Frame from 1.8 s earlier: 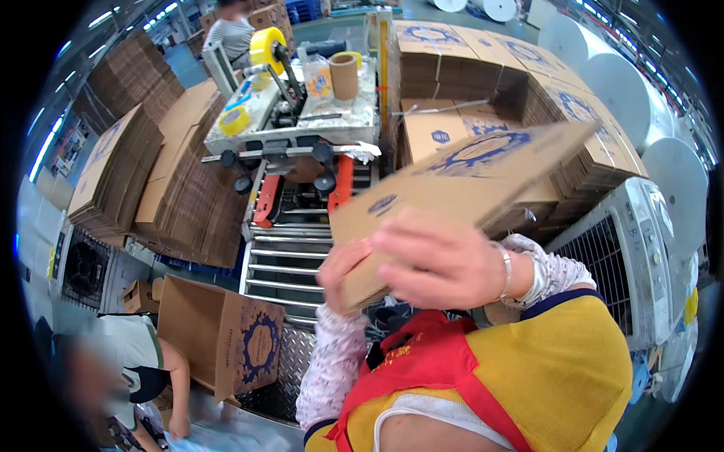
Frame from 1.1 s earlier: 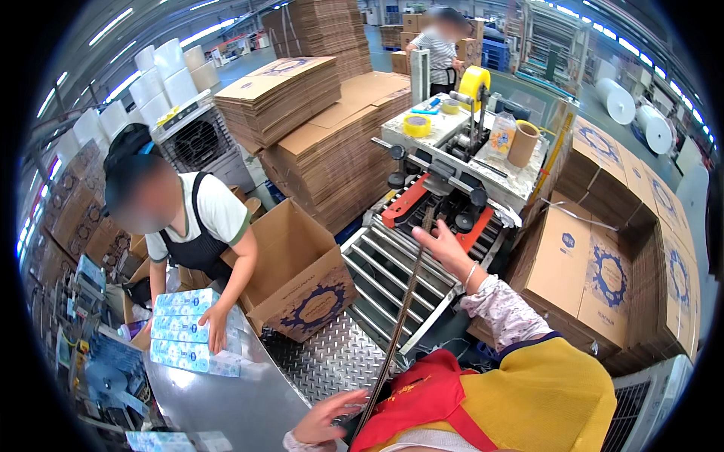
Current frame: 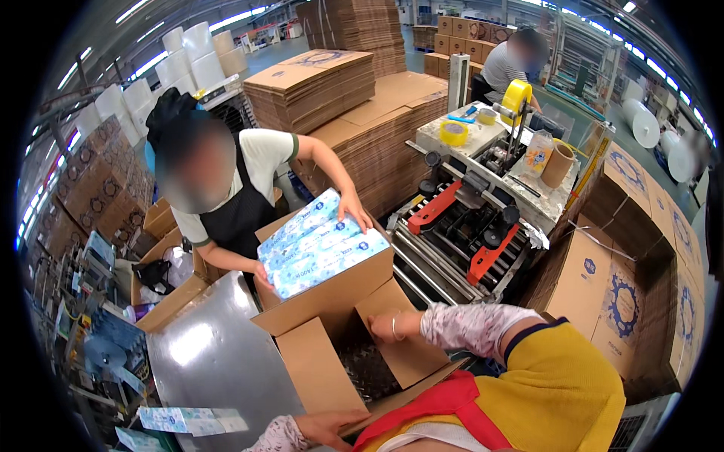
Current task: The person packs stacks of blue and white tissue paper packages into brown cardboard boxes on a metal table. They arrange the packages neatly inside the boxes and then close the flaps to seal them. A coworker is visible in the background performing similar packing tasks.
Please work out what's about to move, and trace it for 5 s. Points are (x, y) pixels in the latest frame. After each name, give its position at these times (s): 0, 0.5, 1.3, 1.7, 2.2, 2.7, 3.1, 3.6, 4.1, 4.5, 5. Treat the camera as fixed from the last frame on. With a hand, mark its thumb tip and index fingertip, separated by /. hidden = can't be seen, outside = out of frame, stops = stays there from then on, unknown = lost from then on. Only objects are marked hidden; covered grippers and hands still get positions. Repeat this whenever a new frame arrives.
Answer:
brown cardboard box: (356, 356) (382, 335) (385, 332) (392, 323) (379, 334) (341, 326) (359, 344) (360, 351) (356, 353) (359, 352) (358, 346)
left hand: (353, 448)/(371, 421) (334, 363)/(299, 355) (314, 376)/(306, 371) (337, 344)/(309, 333) (322, 381)/(316, 375) unknown
right hand: (382, 338)/(381, 333) (359, 351)/(350, 328) (455, 276)/(450, 286) (388, 358)/(378, 350) (438, 290)/(447, 281) (407, 322)/(412, 293) stops

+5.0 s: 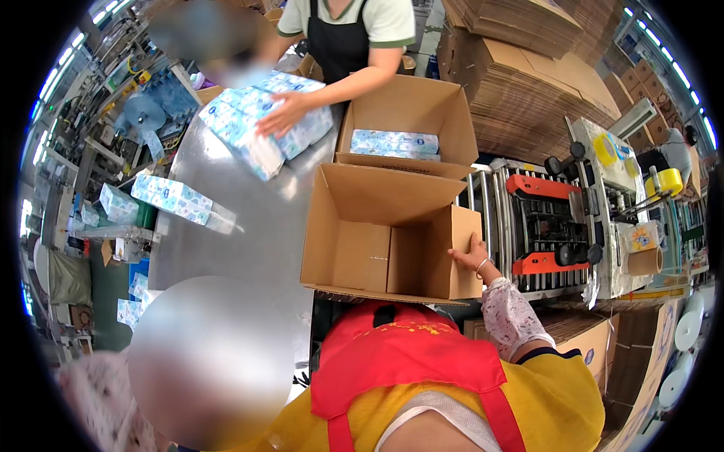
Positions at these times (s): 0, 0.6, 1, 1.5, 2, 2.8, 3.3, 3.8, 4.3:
brown cardboard box: (387, 237) (388, 229) (410, 229) (408, 258) stops
blue floral tissue pack: (118, 203) (118, 203) (118, 203) (123, 229) (140, 249) (154, 257) (423, 262) (405, 296) (357, 295)
blue floral tissue pack: (172, 198) (172, 198) (172, 198) (172, 198) (175, 205) (277, 84) (576, 129) (396, 237) (378, 285)
left hand: (255, 375)/(209, 297) (298, 269)/(249, 207) (337, 266)/(313, 248) (176, 236)/(157, 239) (213, 266)/(191, 252) (160, 290)/(136, 258) (392, 266)/(412, 233) (396, 308)/(395, 297) (263, 342)/(244, 334)
right hand: (449, 254)/(477, 232) (447, 251)/(472, 230) (467, 224)/(473, 206) (233, 247)/(235, 229) (255, 212)/(262, 209) (322, 131)/(323, 76) (616, 167)/(628, 147) (388, 252)/(381, 218) (377, 291)/(369, 281)

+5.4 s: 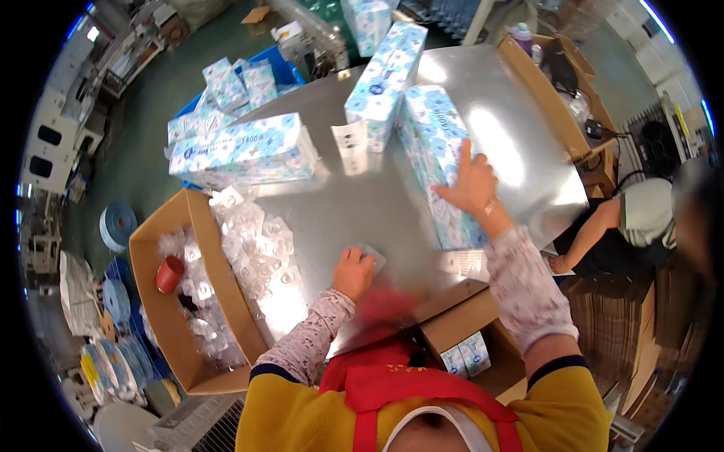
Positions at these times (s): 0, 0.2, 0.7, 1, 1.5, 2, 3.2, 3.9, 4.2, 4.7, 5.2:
blue floral tissue pack: (441, 158) (476, 171) (599, 348) (511, 348) (496, 333) (495, 324) hidden hidden hidden hidden hidden
blue floral tissue pack: (387, 79) (387, 79) (387, 79) (387, 79) (387, 79) (387, 79) (477, 233) (537, 218) (529, 212) (643, 408) (511, 331)
blue floral tissue pack: (368, 20) (368, 20) (368, 20) (368, 20) (368, 20) (368, 20) (441, 180) (496, 186) (481, 203) (615, 377) (502, 382)
blue floral tissue pack: hidden outside outside outside outside outside (394, 60) (390, 165) (384, 173) (497, 298) (467, 380)
small clear plastic hook: (371, 259) (416, 273) (308, 211) (324, 230) hidden hidden hidden hidden hidden hidden hidden
left hand: (370, 264)/(369, 262) (408, 273)/(407, 272) (321, 220)/(318, 220) (329, 232)/(327, 232) (467, 384)/(474, 373) (449, 301)/(455, 287) (383, 99)/(357, 65) (382, 229)/(395, 192) (391, 268)/(402, 226) (490, 399)/(505, 356) (470, 379)/(468, 359)
right hand: (446, 192)/(464, 139) (505, 175)/(508, 157) (560, 406)/(576, 381) (513, 395)/(539, 379) (496, 352)/(513, 334) (481, 331)/(484, 321) (486, 235)/(483, 227) (524, 268)/(518, 228) (492, 289)/(497, 250) (600, 403)/(635, 350) (517, 326)/(524, 305)

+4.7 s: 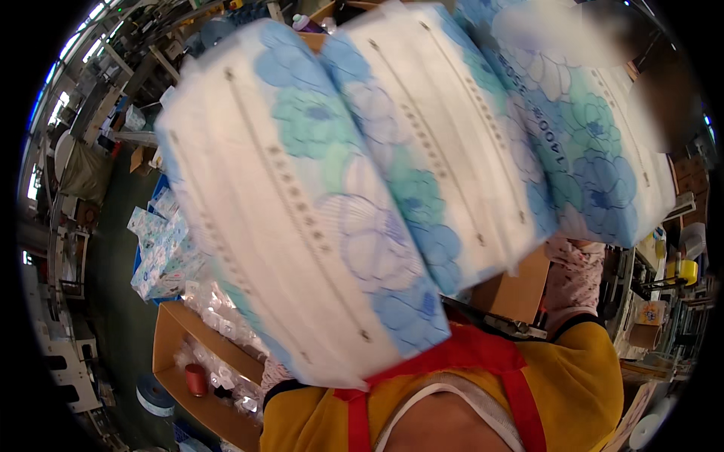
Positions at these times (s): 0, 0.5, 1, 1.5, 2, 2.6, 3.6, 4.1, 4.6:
brown cardboard box: (509, 288) (509, 288) (509, 288) (509, 288) (465, 215) (524, 240) (600, 266) stops
blue floral tissue pack: (588, 136) (437, 222) (455, 221) (457, 216) (457, 216) hidden hidden hidden hidden
blue floral tissue pack: (441, 147) (443, 261) (452, 255) (453, 241) (453, 241) hidden hidden hidden hidden
blue floral tissue pack: (300, 203) (443, 288) (443, 288) (443, 288) hidden hidden hidden hidden hidden
left hand: (368, 272)/(363, 234) (402, 280)/(390, 267) (417, 272)/(435, 222) (394, 264)/(375, 232) (408, 267)/(410, 223) (425, 259)/(409, 248) (439, 281)/(435, 278) (402, 253)/(398, 254) (415, 261)/(412, 258)
right hand: (530, 186)/(515, 116) (436, 214)/(428, 195) (475, 284)/(476, 239) (518, 271)/(526, 267) (484, 192)/(491, 184) (488, 242)/(496, 232) (533, 340)/(547, 335) (520, 390)/(532, 383) (538, 393)/(545, 391)

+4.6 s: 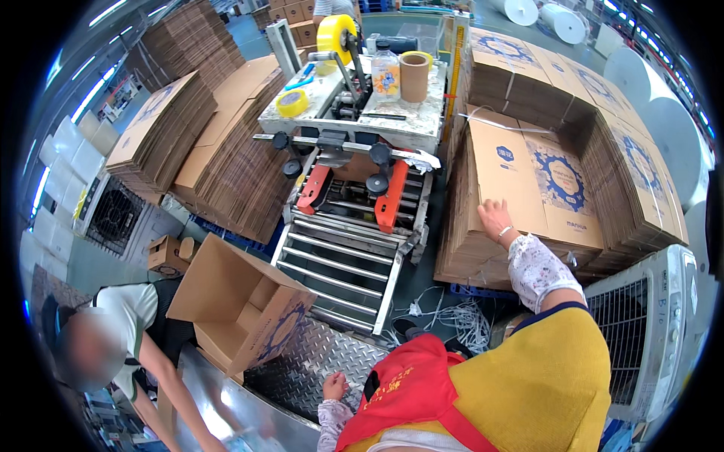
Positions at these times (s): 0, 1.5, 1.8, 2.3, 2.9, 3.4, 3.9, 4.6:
brown cardboard box: (534, 183) (340, 357) (344, 353) (319, 352) (302, 360) (324, 379) (327, 303) (325, 356)
left hand: (341, 374)/(341, 373) (358, 434)/(335, 398) (324, 420)/(318, 415) (329, 383)/(312, 366) (287, 386)/(262, 389) (275, 431)/(273, 436) (290, 376)/(301, 362) (284, 406)/(268, 403)
right hand: (486, 221)/(484, 212) (307, 245)/(313, 229) (343, 241)/(336, 237) (323, 332)/(309, 306) (270, 353)/(268, 342) (351, 276)/(362, 283) (341, 236)/(342, 242) (369, 275)/(373, 267)

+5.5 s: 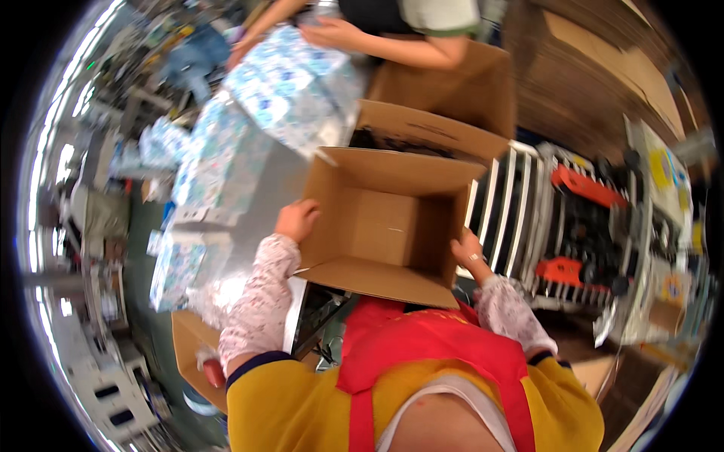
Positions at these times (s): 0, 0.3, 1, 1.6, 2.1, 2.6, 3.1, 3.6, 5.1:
brown cardboard box: (387, 226) (398, 220) (425, 201) stops
blue floral tissue pack: hidden (149, 161) (155, 166) (189, 228) (202, 222) (183, 221) (155, 178) (234, 121) (409, 276)
blue floral tissue pack: (213, 158) (213, 158) (213, 158) (225, 167) (221, 146) (220, 148) (403, 43) (552, 91) (401, 244)
left hand: (318, 213)/(317, 206) (332, 201)/(331, 182) (207, 152)/(195, 150) (252, 265)/(244, 228) (252, 224)/(253, 202) (202, 243)/(197, 219) (266, 201)/(265, 175) (250, 152)/(229, 87) (205, 188)/(187, 187)
right hand: (454, 240)/(460, 233) (461, 243)/(467, 234) (415, 177)/(420, 152) (237, 184)/(227, 148) (238, 147)/(231, 107) (256, 158)/(250, 114) (450, 94)/(471, 56) (519, 154)/(548, 128) (406, 243)/(402, 229)

